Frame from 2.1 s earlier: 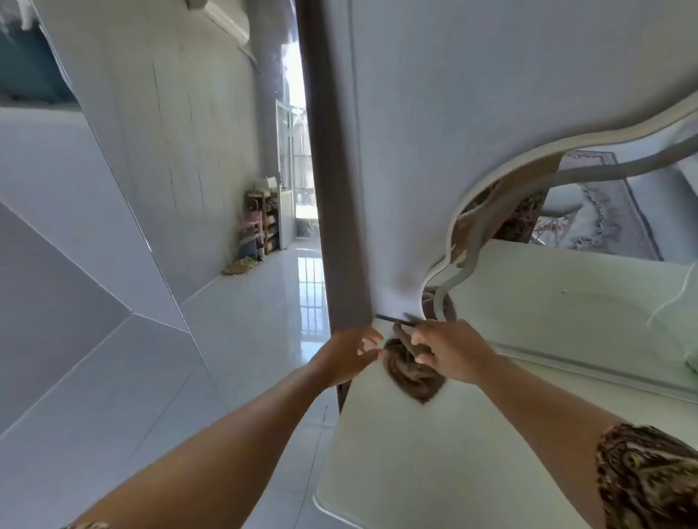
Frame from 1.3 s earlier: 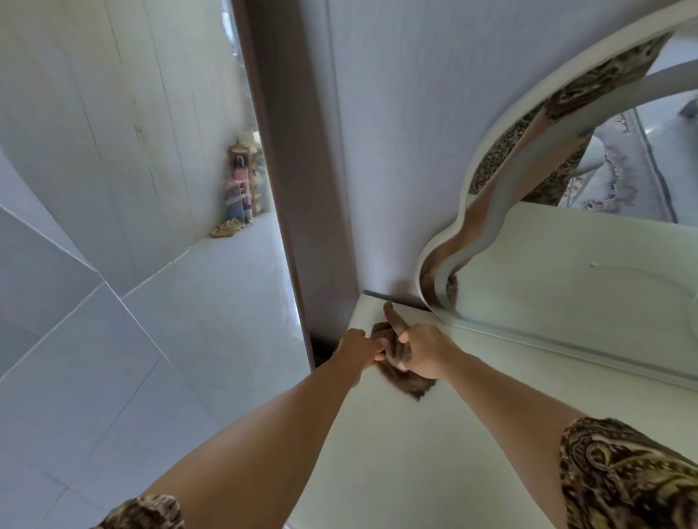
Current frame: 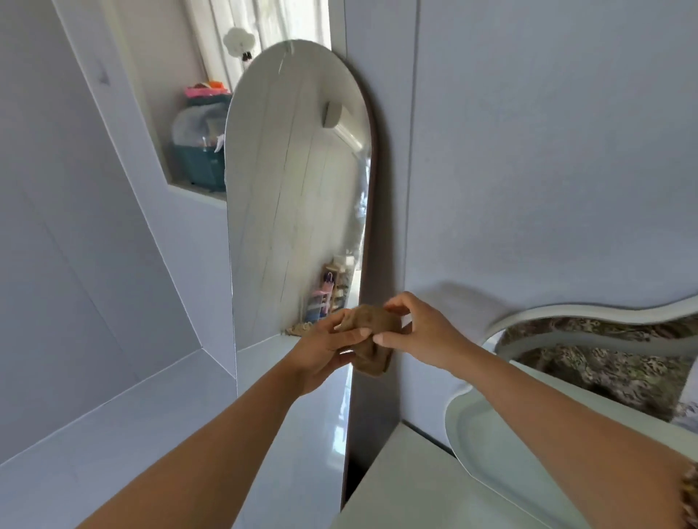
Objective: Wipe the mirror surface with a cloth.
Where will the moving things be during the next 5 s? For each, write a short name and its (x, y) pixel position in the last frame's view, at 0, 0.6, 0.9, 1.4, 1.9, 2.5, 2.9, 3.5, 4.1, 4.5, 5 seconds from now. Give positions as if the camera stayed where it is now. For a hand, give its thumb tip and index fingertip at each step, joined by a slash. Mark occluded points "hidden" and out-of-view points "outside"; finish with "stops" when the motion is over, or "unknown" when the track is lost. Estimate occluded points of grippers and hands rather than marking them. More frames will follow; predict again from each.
brown cloth: (371, 334) (223, 149) (239, 95) (329, 110) (254, 107) (304, 141) (280, 132) (249, 145) (322, 208) (266, 214) (306, 261)
tall arched mirror with wooden back: (294, 316) (311, 292) (312, 278) (312, 273) (310, 271) (316, 283) (315, 282) (317, 278) (310, 273) (315, 276) (316, 261)
left hand: (368, 330)/(372, 318) (223, 148)/(215, 137) (257, 103)/(246, 80) (345, 128)/(361, 113) (267, 103)/(248, 97) (325, 156)/(327, 121) (303, 130)/(285, 115) (262, 150)/(249, 128) (346, 231)/(354, 200) (280, 221)/(269, 198) (328, 280)/(329, 251)
right hand: (374, 336)/(382, 309) (356, 183)/(375, 182) (370, 178)/(368, 184) (372, 179)/(366, 188) (363, 174)/(363, 185) (380, 187)/(383, 186) (380, 189)/(382, 189) (377, 202)/(380, 186) (383, 217)/(375, 222) (370, 253)/(361, 261) (373, 256)/(366, 260)

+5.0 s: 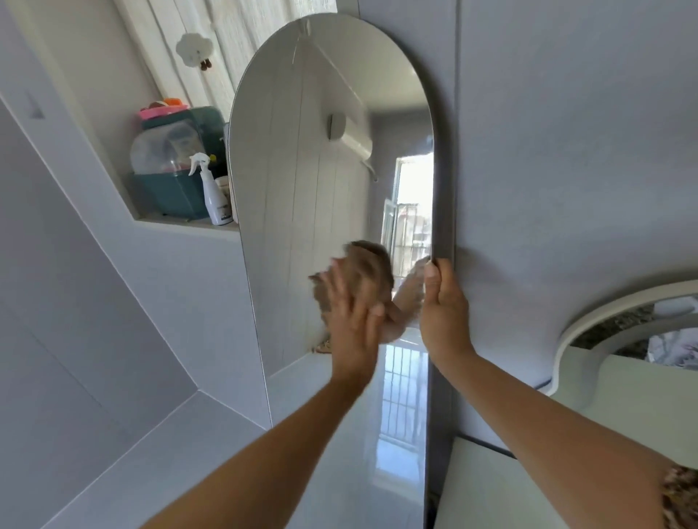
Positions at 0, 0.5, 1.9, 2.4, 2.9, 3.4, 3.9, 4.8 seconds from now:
brown cloth: (349, 284) (260, 243) (370, 265) (297, 288) (266, 313) (305, 338) (366, 376) (279, 419)
tall arched mirror with wooden back: (333, 278) (336, 270) (331, 294) (345, 302) (343, 311) (341, 313) (343, 311) (346, 346)
left hand: (379, 302)/(370, 267) (278, 237)/(250, 233) (391, 292)/(397, 257) (318, 306)/(300, 280) (287, 312)/(268, 300) (317, 351)/(305, 327) (379, 403)/(381, 377) (289, 420)/(264, 413)
right hand: (432, 263)/(420, 270) (429, 302)/(414, 304) (428, 356)/(419, 352) (415, 371)/(409, 371) (416, 372)/(411, 381) (417, 388)/(410, 395) (417, 389)/(411, 393) (413, 456)/(408, 465)

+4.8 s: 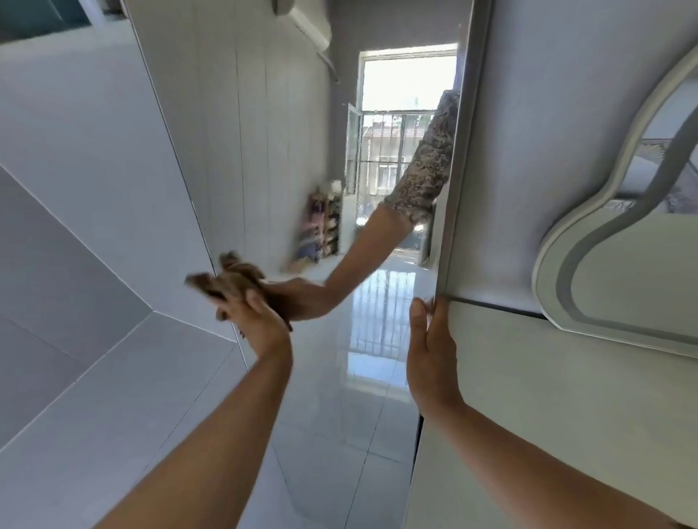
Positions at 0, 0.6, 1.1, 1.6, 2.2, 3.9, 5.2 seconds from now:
brown cloth: (231, 289) (385, 332) (290, 334) (265, 339) (367, 385) (321, 403) (348, 438)
tall arched mirror with wooden back: (316, 158) (316, 183) (319, 217) (324, 235) (323, 268) (331, 447) (336, 423)
left hand: (245, 288)/(209, 284) (391, 359)/(404, 322) (319, 341)/(288, 328) (288, 348)/(260, 327) (375, 403)/(386, 377) (341, 413)/(339, 388) (366, 456)/(364, 424)
right hand: (417, 301)/(411, 312) (427, 333)/(404, 331) (423, 375)/(419, 355) (415, 382)/(414, 364) (409, 387)/(416, 361) (351, 519)/(350, 489) (389, 516)/(396, 498)

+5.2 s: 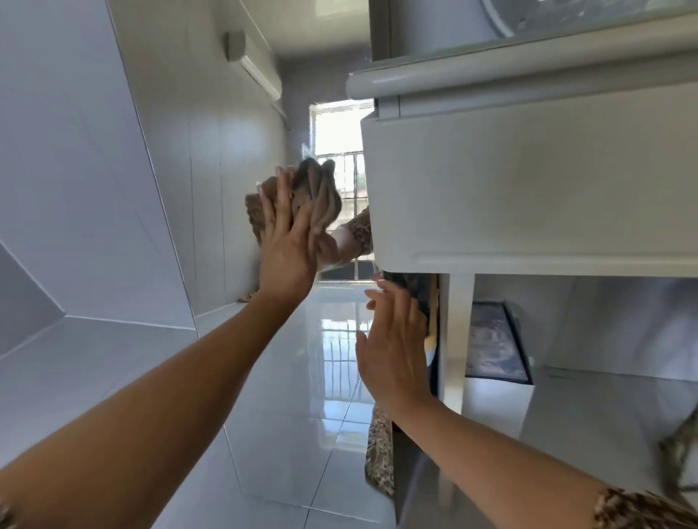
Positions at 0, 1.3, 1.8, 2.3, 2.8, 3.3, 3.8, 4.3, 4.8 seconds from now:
brown cloth: (289, 204) (258, 259) (290, 336) (237, 367) (294, 337) (342, 338) (258, 369) (326, 464) (359, 356)
tall arched mirror with wooden back: (267, 153) (273, 174) (274, 201) (278, 243) (278, 261) (276, 259) (284, 265) (284, 267) (265, 206)
left hand: (316, 222)/(311, 193) (275, 273)/(269, 243) (289, 363)/(300, 324) (254, 362)/(223, 365) (311, 345)/(284, 325) (363, 360)/(344, 330) (282, 372)/(250, 371) (320, 445)/(328, 436) (344, 348)/(360, 366)
right hand: (362, 334)/(366, 294) (341, 343)/(385, 289) (350, 342)/(389, 291) (364, 340)/(392, 297) (361, 385)/(395, 337) (375, 375)/(391, 337) (381, 384)/(391, 342) (390, 390)/(390, 351) (389, 366)/(393, 327)

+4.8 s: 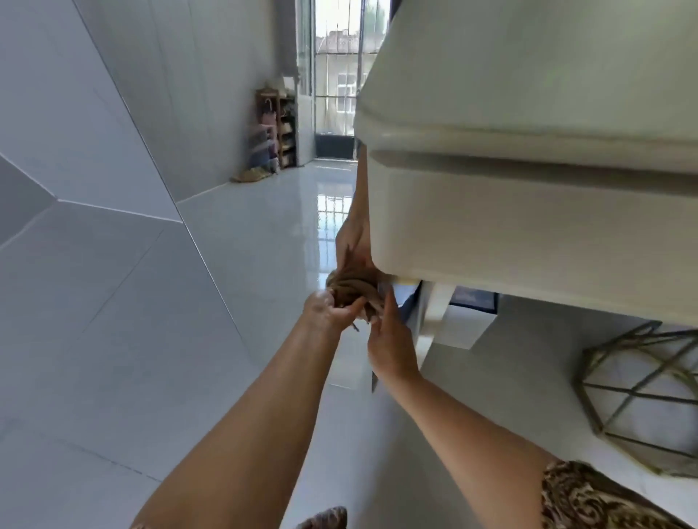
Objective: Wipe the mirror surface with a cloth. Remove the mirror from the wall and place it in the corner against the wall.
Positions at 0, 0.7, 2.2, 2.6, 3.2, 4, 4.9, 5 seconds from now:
brown cloth: (351, 292) (214, 132) hidden hidden hidden hidden hidden hidden
tall arched mirror with wooden back: (256, 136) outside outside hidden hidden hidden hidden hidden
left hand: (338, 286)/(352, 298) (195, 157)/(256, 150) unknown
right hand: (376, 316)/(384, 280) (262, 155)/(276, 156) unknown

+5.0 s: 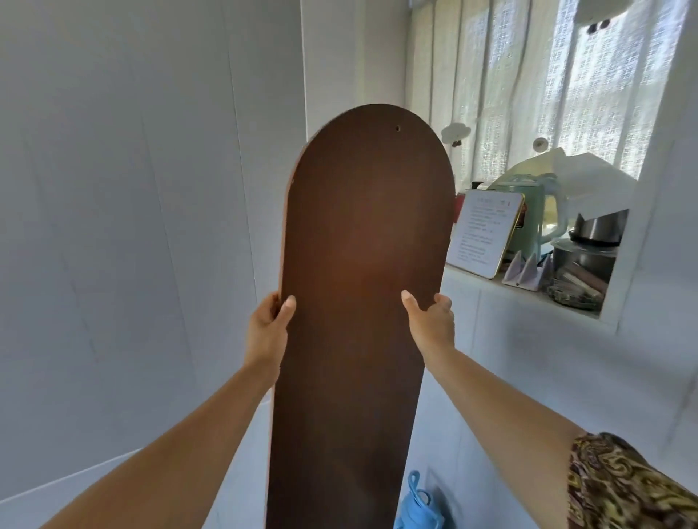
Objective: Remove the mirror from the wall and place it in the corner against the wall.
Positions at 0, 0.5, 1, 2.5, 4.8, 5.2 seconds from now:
tall arched mirror with wooden back: (354, 333) (280, 346) (279, 335) (289, 325) (255, 248) (256, 250)
left hand: (293, 294)/(301, 296) (174, 297)/(180, 302) (183, 292)/(189, 296) (221, 290)/(224, 300) (215, 227)/(220, 229) (221, 230)/(227, 232)
right hand: (403, 289)/(433, 294) (331, 299)/(368, 293) (324, 293)/(359, 287) (324, 286)/(343, 290) (279, 226)/(284, 224) (279, 228)/(283, 226)

